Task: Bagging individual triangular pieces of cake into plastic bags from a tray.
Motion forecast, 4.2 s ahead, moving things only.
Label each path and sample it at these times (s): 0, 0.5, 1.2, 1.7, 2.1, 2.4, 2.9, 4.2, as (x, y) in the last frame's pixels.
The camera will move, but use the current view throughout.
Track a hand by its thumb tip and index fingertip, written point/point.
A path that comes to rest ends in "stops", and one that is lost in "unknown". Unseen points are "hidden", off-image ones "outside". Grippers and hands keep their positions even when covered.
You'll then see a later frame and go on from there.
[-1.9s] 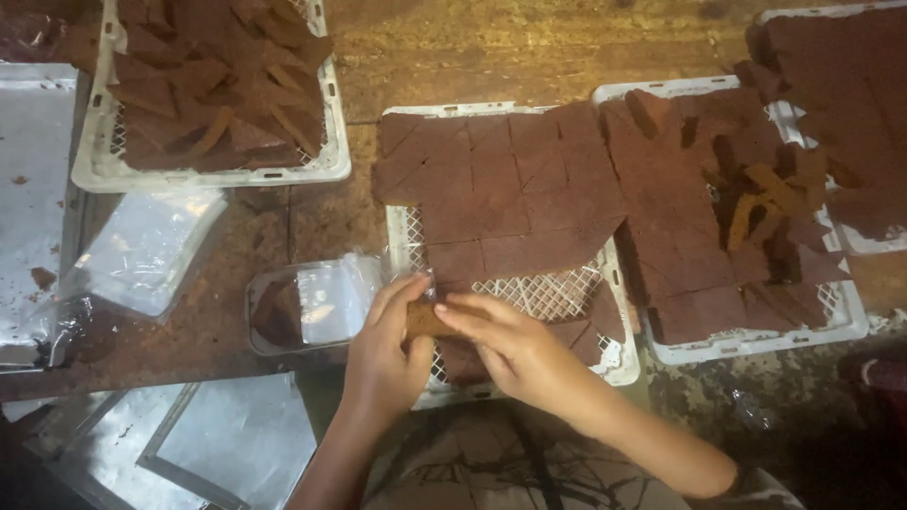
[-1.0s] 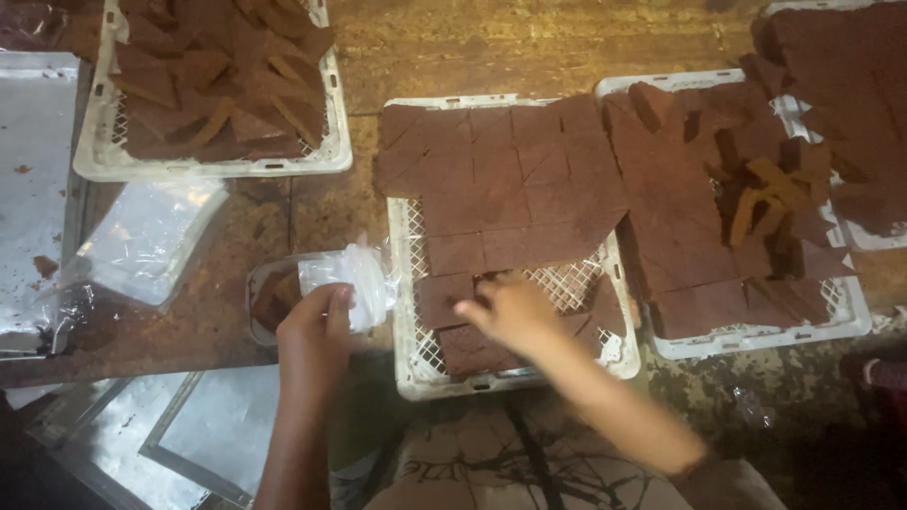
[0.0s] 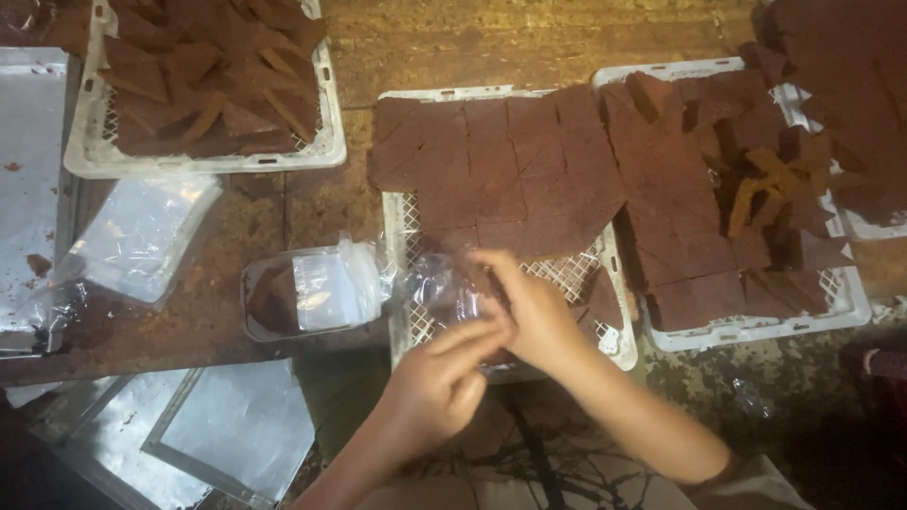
triangular brown cake piece: (429, 284) (433, 279) (426, 288) (396, 298) (419, 287) hidden hidden hidden
triangular brown cake piece: (454, 344) (454, 344) (454, 344) (454, 344) (454, 344) (454, 344) (463, 329) (428, 322)
clear plastic bag: hidden (350, 277) (354, 307) (364, 271) (405, 282) (533, 29) hidden hidden
clear plastic bag: hidden hidden hidden hidden hidden (343, 276) (346, 282) (404, 285)
left hand: (469, 370)/(507, 333) (346, 268)/(337, 267) (352, 322)/(355, 317) (372, 330)/(376, 261) (452, 344)/(471, 305) (344, 308)/(330, 282) (333, 303)/(333, 289) (412, 328)/(423, 294)
right hand: (475, 298)/(474, 255) (429, 284)/(432, 211) (422, 308)/(425, 283) (442, 341)/(391, 292) (457, 324)/(472, 345) (554, 237)/(556, 181) (477, 333)/(465, 341) (454, 346)/(418, 331)

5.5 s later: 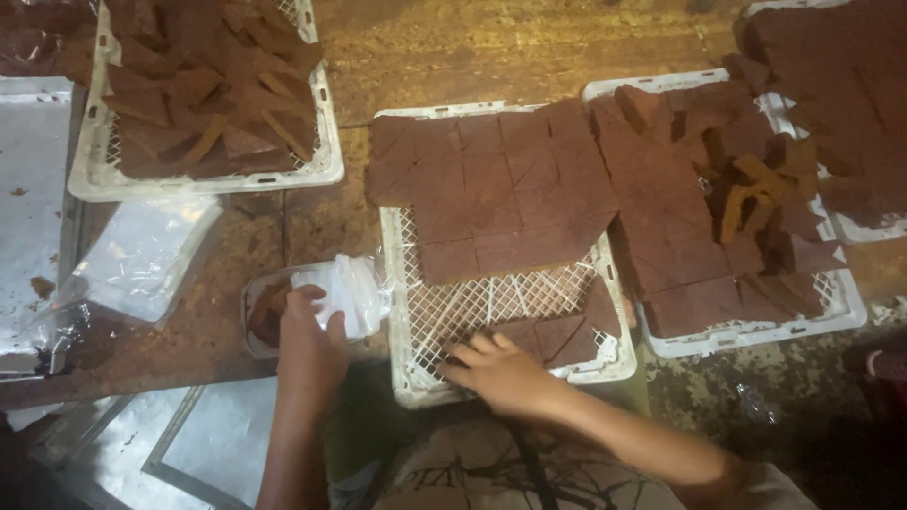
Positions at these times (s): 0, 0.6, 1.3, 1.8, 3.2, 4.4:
triangular brown cake piece: (462, 353) (488, 333) (477, 339) (510, 311) (566, 143) hidden
triangular brown cake piece: hidden hidden hidden (506, 345) (506, 345) (488, 313)
clear plastic bag: (337, 292) (339, 291) (341, 292) (411, 303) (564, 146) hidden
clear plastic bag: hidden hidden hidden hidden (433, 318) (481, 307)
left hand: (334, 316)/(322, 298) (339, 308)/(303, 302) (343, 296)/(287, 274) (451, 333)/(455, 327) (472, 333)/(485, 323) (517, 384)/(557, 343)
right hand: (502, 377)/(437, 367) (491, 345)/(480, 334) (484, 349)/(469, 340) (515, 319)/(508, 297) (585, 249)/(594, 201) (509, 324)/(520, 321)

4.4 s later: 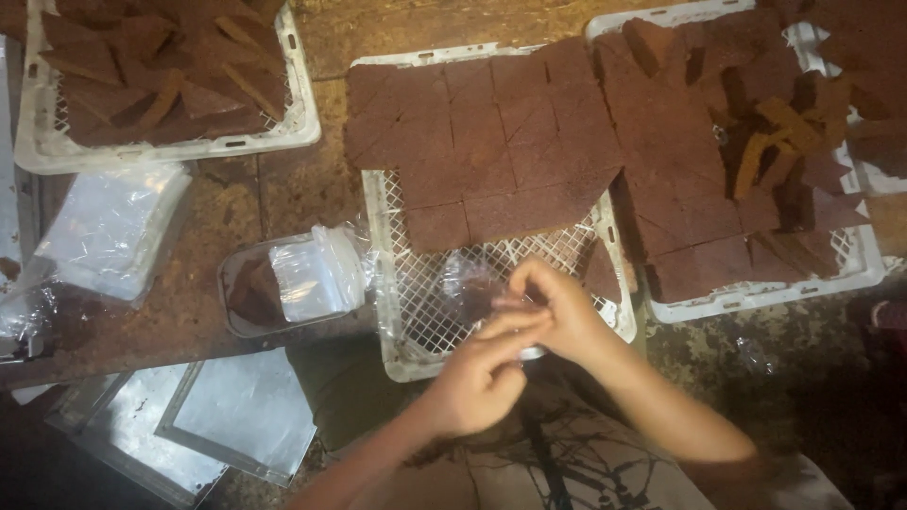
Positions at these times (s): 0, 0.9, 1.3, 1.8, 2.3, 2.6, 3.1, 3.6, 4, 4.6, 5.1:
triangular brown cake piece: hidden (516, 249) (510, 273) (518, 314) hidden hidden hidden hidden hidden hidden hidden
triangular brown cake piece: (602, 273) (602, 273) (602, 273) (602, 273) (607, 262) (596, 250) (599, 236) (558, 297) hidden hidden hidden
clear plastic bag: hidden (407, 287) (434, 289) (516, 322) hidden hidden hidden hidden hidden hidden hidden
clear plastic bag: hidden hidden hidden hidden (359, 245) (426, 277) (454, 276) (555, 309) hidden hidden hidden
clear plastic bag: hidden hidden hidden hidden hidden hidden hidden hidden (399, 294) (407, 282) (426, 305)
left hand: (512, 365)/(554, 324) (465, 295)/(453, 289) (444, 297)/(457, 285) (492, 330)/(509, 308) (384, 257)/(392, 253) (483, 321)/(485, 312) (487, 320)/(500, 301) (509, 355)/(533, 328) (456, 336)/(438, 296) (458, 326)/(431, 282) (463, 339)/(484, 346)
right hand: (504, 301)/(515, 299) (509, 266)/(519, 231) (527, 282)/(520, 263) (532, 327)/(499, 308) (598, 264)/(610, 228) (592, 274)/(594, 224) (609, 253)/(610, 229) (568, 286)/(535, 272) (574, 276)/(584, 219) (498, 361)/(480, 311) (504, 368)/(491, 306)

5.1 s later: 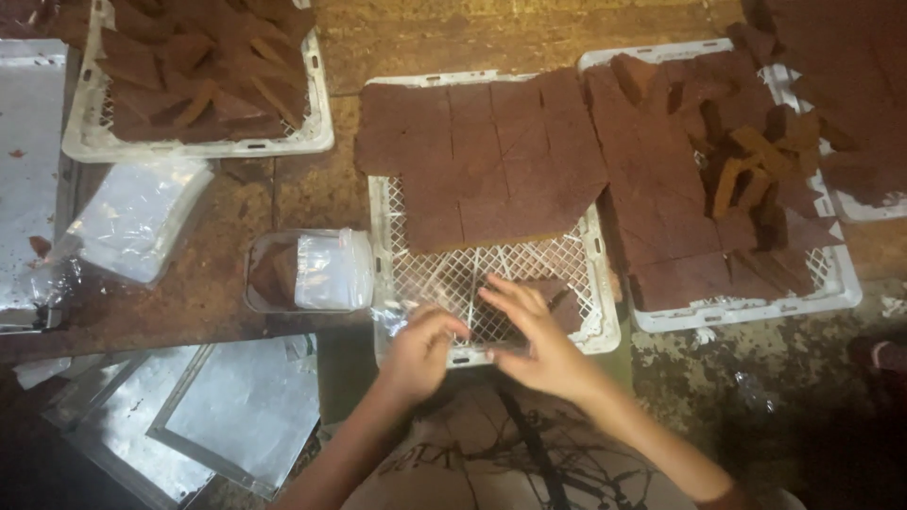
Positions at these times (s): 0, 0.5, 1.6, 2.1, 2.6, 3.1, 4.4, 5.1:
triangular brown cake piece: (565, 313) (565, 313) (488, 264) (479, 302) hidden hidden hidden hidden
triangular brown cake piece: (541, 292) (541, 292) (541, 292) (500, 302) (463, 310) (422, 283) (456, 287) (457, 239)
clear plastic bag: (417, 297) (484, 336) (404, 281) (471, 297) hidden hidden hidden hidden
clear plastic bag: hidden hidden hidden hidden (331, 262) (341, 250) (391, 231) (445, 226)
left hand: (450, 332)/(469, 339) (476, 356)/(462, 329) (419, 319)/(437, 269) (464, 339)/(496, 323) (347, 276)/(348, 271) (358, 290)/(374, 261) (404, 276)/(420, 244) (370, 276)/(364, 255)
right hand: (486, 357)/(475, 295) (488, 324)/(495, 330) (499, 271)/(510, 253) (497, 308)/(463, 293) (454, 336)/(448, 283) (446, 293)/(425, 273) (483, 295)/(471, 294) (485, 257)/(449, 205)

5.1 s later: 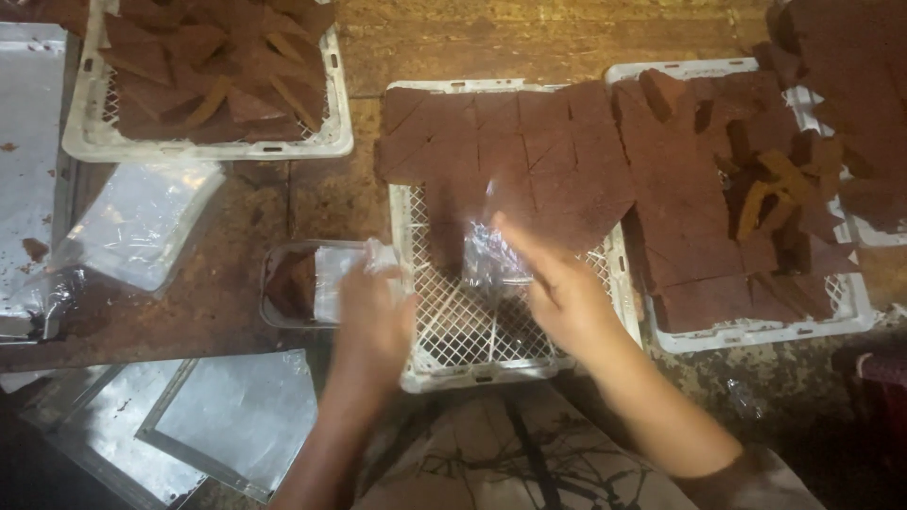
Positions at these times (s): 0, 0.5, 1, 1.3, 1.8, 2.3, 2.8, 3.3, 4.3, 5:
triangular brown cake piece: hidden (445, 241) (500, 286) (472, 300) (511, 146) hidden hidden hidden hidden hidden
triangular brown cake piece: (494, 309) (494, 309) (494, 309) (494, 309) (494, 309) (487, 303) (437, 288) hidden hidden hidden
triangular brown cake piece: hidden hidden (504, 231) (504, 231) (504, 231) (504, 231) (504, 231) (504, 232) (462, 313) hidden
triangular brown cake piece: hidden hidden (527, 244) (527, 244) (527, 244) (527, 244) (527, 244) (527, 244) (527, 244) (521, 297)
clear plastic bag: hidden (354, 276) (362, 268) (415, 265) (504, 132) hidden hidden hidden hidden hidden
clear plastic bag: hidden hidden hidden hidden (356, 277) (363, 273) (432, 279) hidden hidden hidden
clear plastic bag: hidden hidden hidden hidden hidden hidden hidden (362, 272) (394, 265) hidden
left hand: (407, 296)/(400, 273) (370, 301)/(370, 294) (377, 301)/(391, 268) (445, 332)/(455, 263) (377, 289)/(372, 268) (365, 307)/(376, 281) (494, 349)/(501, 320) (386, 291)/(378, 293) (431, 334)/(444, 270) (390, 299)/(376, 298)
right hand: (532, 283)/(501, 230) (456, 265)/(433, 234) (520, 309)/(524, 302) (508, 331)/(485, 298) (530, 279)/(548, 217) (494, 316)/(474, 291) (476, 320)/(483, 346) (515, 278)/(481, 251) (488, 348)/(452, 305) (537, 305)/(512, 264)

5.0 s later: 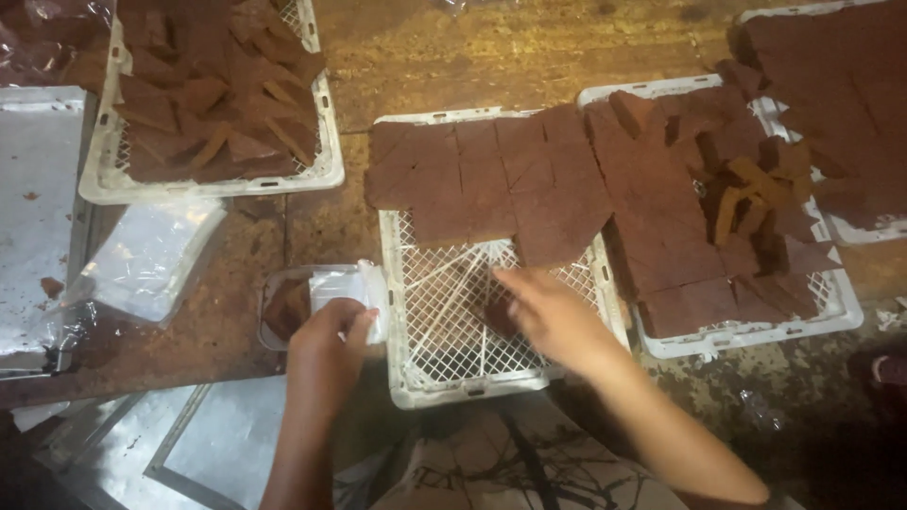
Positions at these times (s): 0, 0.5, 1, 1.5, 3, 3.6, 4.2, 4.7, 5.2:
triangular brown cake piece: (502, 306) (510, 303) (422, 300) hidden hidden hidden hidden hidden hidden
triangular brown cake piece: (533, 242) (533, 242) (533, 242) (528, 239) (446, 288) hidden hidden hidden hidden
triangular brown cake piece: (556, 254) (556, 254) (556, 254) hidden hidden (504, 286) (435, 303) hidden hidden
triangular brown cake piece: (584, 231) (584, 231) (584, 231) (584, 231) (584, 231) (584, 231) (584, 231) (584, 231) (527, 245)
clear plastic bag: (349, 292) (357, 292) (411, 292) hidden hidden hidden hidden hidden hidden
clear plastic bag: hidden hidden hidden (346, 289) (423, 286) hidden hidden hidden hidden
clear plastic bag: hidden hidden hidden hidden hidden (346, 291) (386, 285) hidden hidden
left hand: (378, 315)/(365, 316) (369, 324)/(388, 308) (458, 337)/(476, 290) (356, 300)/(341, 298) (466, 366)/(490, 323) (364, 303)/(354, 310) (424, 316)/(434, 273) (364, 305)/(361, 298) (362, 306)/(369, 291)
right hand: (516, 312)/(491, 275) (495, 321)/(490, 294) (450, 315)/(419, 286) (542, 274)/(508, 260) (483, 299)/(486, 301) (502, 304)/(502, 235) (464, 331)/(432, 302) (598, 222)/(570, 191) (552, 255)/(546, 229)

